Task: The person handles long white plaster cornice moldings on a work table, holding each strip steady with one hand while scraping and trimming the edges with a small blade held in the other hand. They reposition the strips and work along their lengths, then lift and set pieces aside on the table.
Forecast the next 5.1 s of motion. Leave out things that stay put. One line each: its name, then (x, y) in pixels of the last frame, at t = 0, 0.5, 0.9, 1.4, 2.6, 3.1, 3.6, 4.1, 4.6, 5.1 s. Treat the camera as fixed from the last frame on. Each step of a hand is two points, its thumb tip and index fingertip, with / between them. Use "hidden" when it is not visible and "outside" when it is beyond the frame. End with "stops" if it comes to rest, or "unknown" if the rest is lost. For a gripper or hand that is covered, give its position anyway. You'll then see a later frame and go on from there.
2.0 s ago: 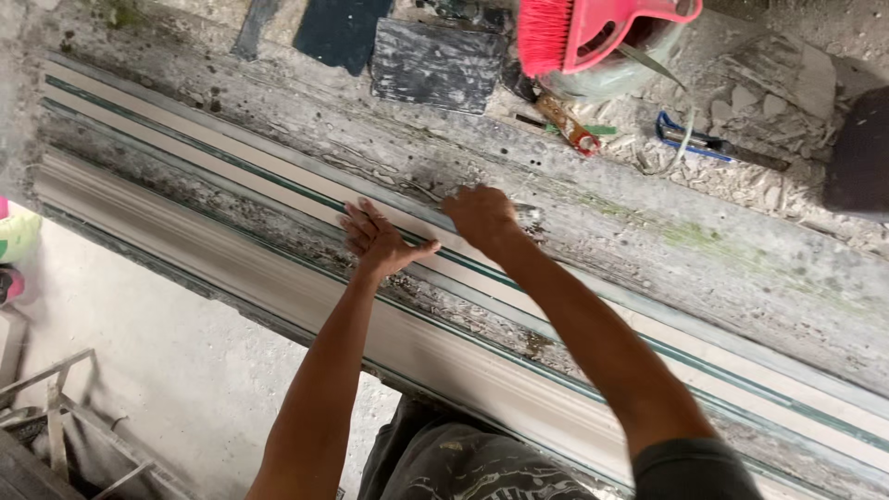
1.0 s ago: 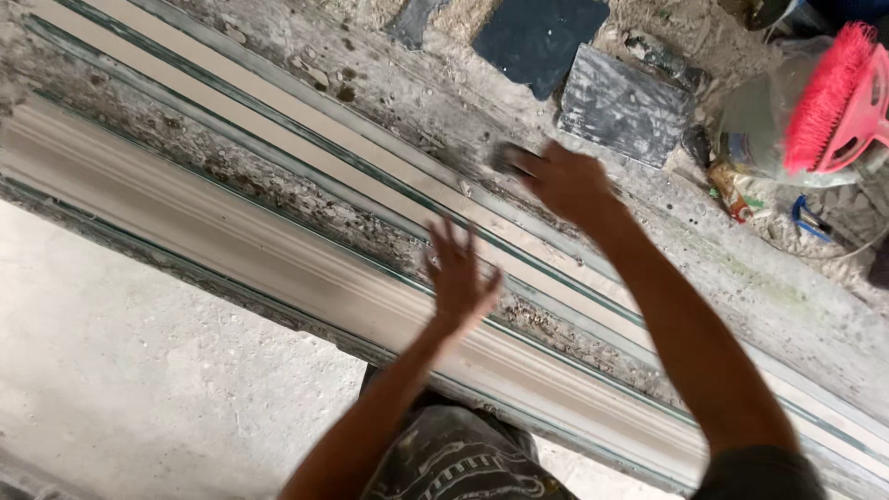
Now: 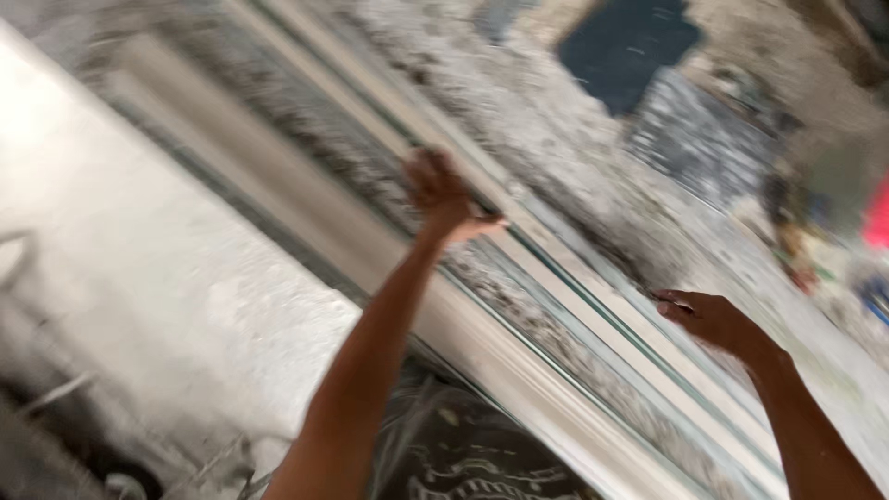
small metal scraping knife: (681, 304) (540, 149) (557, 167) (575, 187) (599, 227) (478, 111) (549, 149) (507, 146) (374, 28) outside
left hand: (505, 218)/(435, 150) (504, 204)/(432, 131) (506, 201)/(434, 134) (505, 204)/(432, 131) (502, 217)/(437, 151) (525, 251)/(469, 181) (406, 101)/(389, 39) (331, 64)/outside (330, 65)/outside (349, 94)/(297, 28)
right hand: (662, 312)/(655, 300) (521, 154)/(520, 131) (636, 273)/(644, 251) (552, 188)/(550, 177) (579, 225)/(564, 197) (452, 139)/(429, 118) (523, 143)/(524, 123) (489, 149)/(479, 133) (351, 28)/(340, 12) outside

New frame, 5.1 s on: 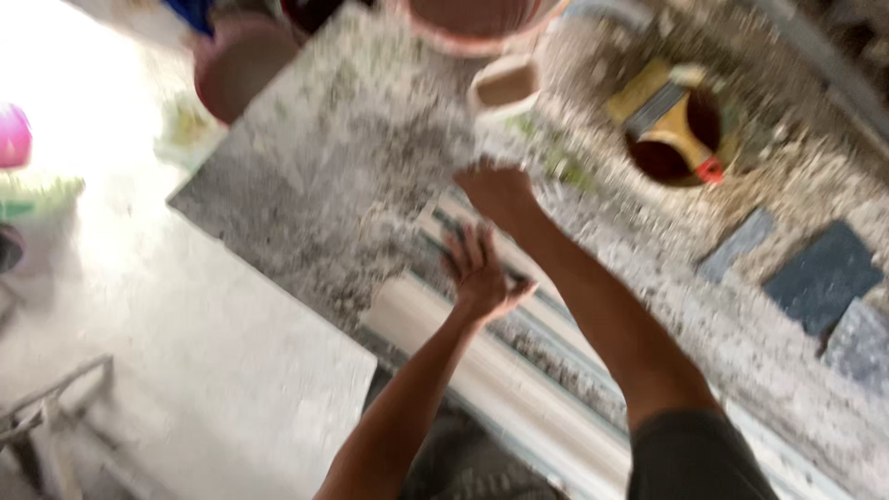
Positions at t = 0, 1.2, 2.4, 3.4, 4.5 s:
small metal scraping knife: (493, 178) (649, 318) (674, 344) (566, 383) (443, 391)
left hand: (534, 289)/(480, 229) (524, 325)/(481, 247) (495, 310)/(458, 239) (404, 277)/(397, 263) (375, 354)/(384, 326)
right hand: (477, 194)/(461, 183) (641, 320)/(624, 302) (665, 348)/(641, 316) (551, 380)/(550, 368) (433, 400)/(442, 377)

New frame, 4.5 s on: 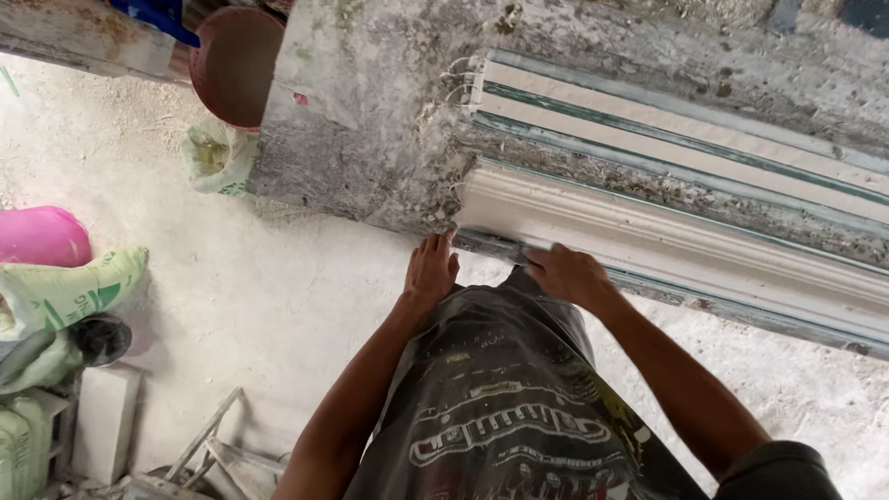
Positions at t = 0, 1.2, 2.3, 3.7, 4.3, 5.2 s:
small metal scraping knife: (533, 258) (457, 222) (487, 215) (512, 196) (438, 271) (490, 251)
left hand: (455, 257)/(453, 230) (446, 232)/(432, 217) (463, 255)/(446, 223) (395, 254)/(385, 241) (384, 280)/(387, 291) (384, 272)/(386, 273)
right hand: (528, 268)/(526, 249) (452, 230)/(460, 221) (492, 225)/(502, 219) (512, 203)/(522, 197) (422, 266)/(422, 270) (477, 259)/(492, 263)

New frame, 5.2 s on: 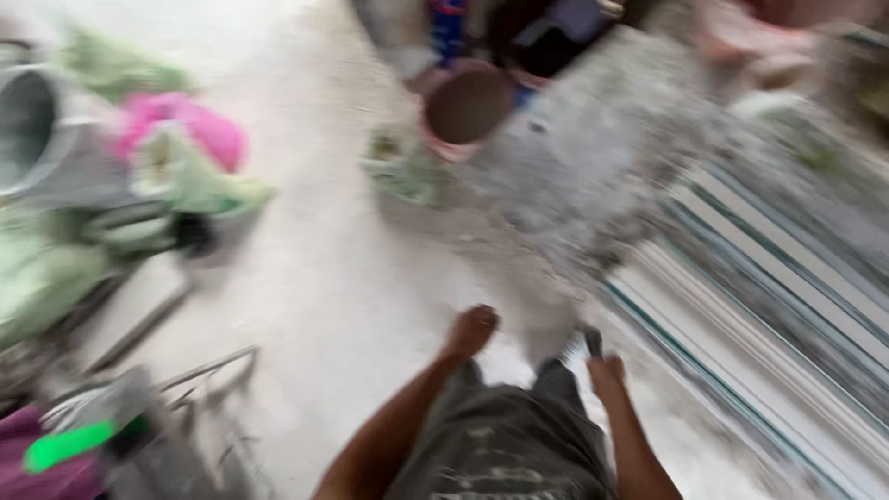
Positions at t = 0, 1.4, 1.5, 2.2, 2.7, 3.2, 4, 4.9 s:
small metal scraping knife: (596, 350) (618, 327) (651, 351) (665, 346) (608, 315) (641, 338) (601, 342) (623, 373)
left hand: (500, 315)/(498, 318) (595, 343)/(590, 324) (596, 343)/(590, 323) (578, 321)/(570, 308) (571, 319)/(567, 298) (542, 300)/(534, 276) (523, 322)/(511, 312) (517, 298)/(511, 275)
right hand: (581, 351)/(591, 363) (632, 335)/(635, 335) (656, 359)/(661, 360) (674, 366)/(672, 350) (614, 337)/(611, 316) (643, 354)/(635, 340) (592, 337)/(597, 332) (623, 378)/(629, 366)

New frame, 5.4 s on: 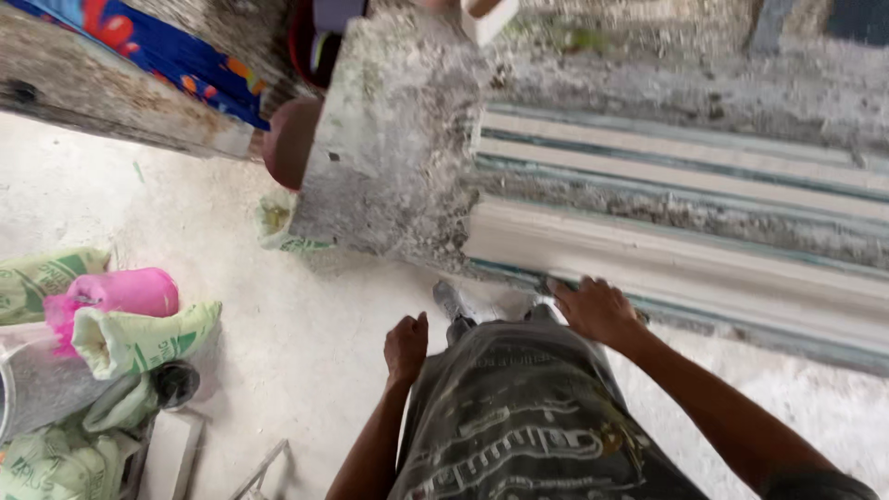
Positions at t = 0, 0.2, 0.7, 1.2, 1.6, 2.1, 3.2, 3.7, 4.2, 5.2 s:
small metal scraping knife: (558, 289) (508, 273) (576, 275) (534, 261) (480, 255) (482, 244) (506, 285) (495, 322) (490, 293) (572, 322)
left hand: (424, 312)/(416, 329) (426, 304)/(421, 310) (441, 287)/(438, 281) (477, 284)/(479, 254) (437, 278)/(425, 268) (430, 287)/(426, 288) (444, 234)/(434, 248) (463, 257)/(452, 262) (459, 252)/(465, 242) (492, 266)/(501, 231)
right hand: (552, 298)/(547, 276) (506, 285)/(507, 267) (578, 286)/(576, 274) (538, 276)/(539, 261) (496, 270)/(492, 255) (487, 256)/(490, 246) (498, 279)/(497, 273) (500, 302)/(501, 296) (496, 283)/(495, 281) (599, 314)/(587, 308)

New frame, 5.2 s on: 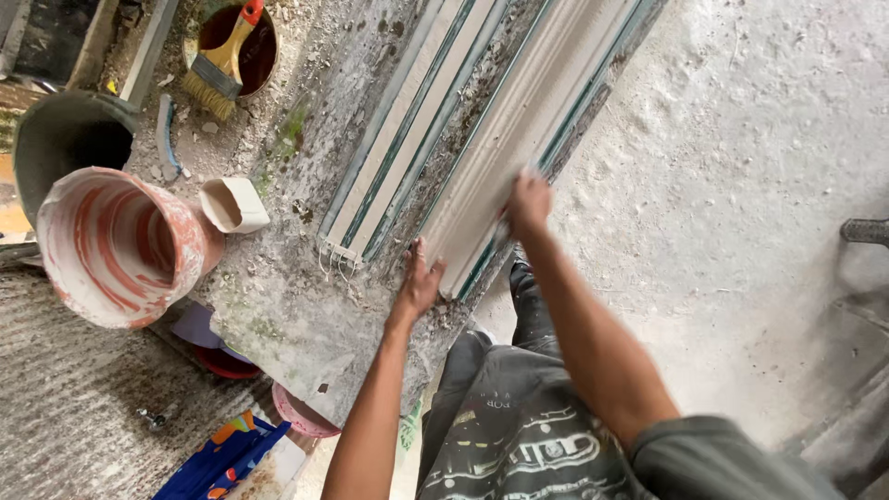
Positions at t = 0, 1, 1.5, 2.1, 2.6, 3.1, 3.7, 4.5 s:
small metal scraping knife: (522, 194) (605, 52) (564, 121) (521, 199) (579, 96) outside (594, 74) outside
left hand: (444, 255)/(417, 233) (513, 221)/(459, 168) (491, 194)/(456, 164) (496, 214)/(466, 177) (521, 153)/(501, 103) (581, 105)/(547, 57) (566, 62)/(549, 49) outside
right hand: (521, 167)/(514, 175) (609, 12)/(595, 33) (567, 78)/(559, 102) (520, 159)/(519, 176) (585, 41)/(570, 66) outside (600, 33)/(588, 56) outside

